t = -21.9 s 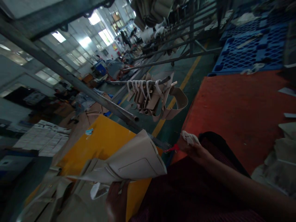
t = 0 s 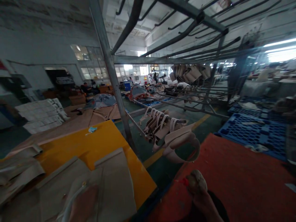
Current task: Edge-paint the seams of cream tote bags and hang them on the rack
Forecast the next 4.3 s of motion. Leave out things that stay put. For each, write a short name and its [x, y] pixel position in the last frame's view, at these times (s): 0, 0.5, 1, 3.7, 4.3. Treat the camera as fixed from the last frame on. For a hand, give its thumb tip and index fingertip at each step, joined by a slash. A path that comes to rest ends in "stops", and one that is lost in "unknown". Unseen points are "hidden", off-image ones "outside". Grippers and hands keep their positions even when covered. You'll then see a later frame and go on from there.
cream tote bag: hidden [96, 197] [125, 194] [127, 194] [127, 194]
white rag: [198, 180] [199, 179] [199, 179] [169, 162] [175, 175]
small red hand tool: [185, 182] [186, 182] [187, 181] [161, 178] [166, 195]

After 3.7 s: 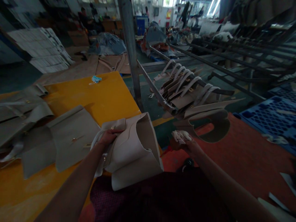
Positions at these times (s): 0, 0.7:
white rag: [182, 137] [186, 152]
small red hand tool: [168, 149] [171, 165]
right hand: [178, 141]/[180, 134] [182, 154]/[184, 147]

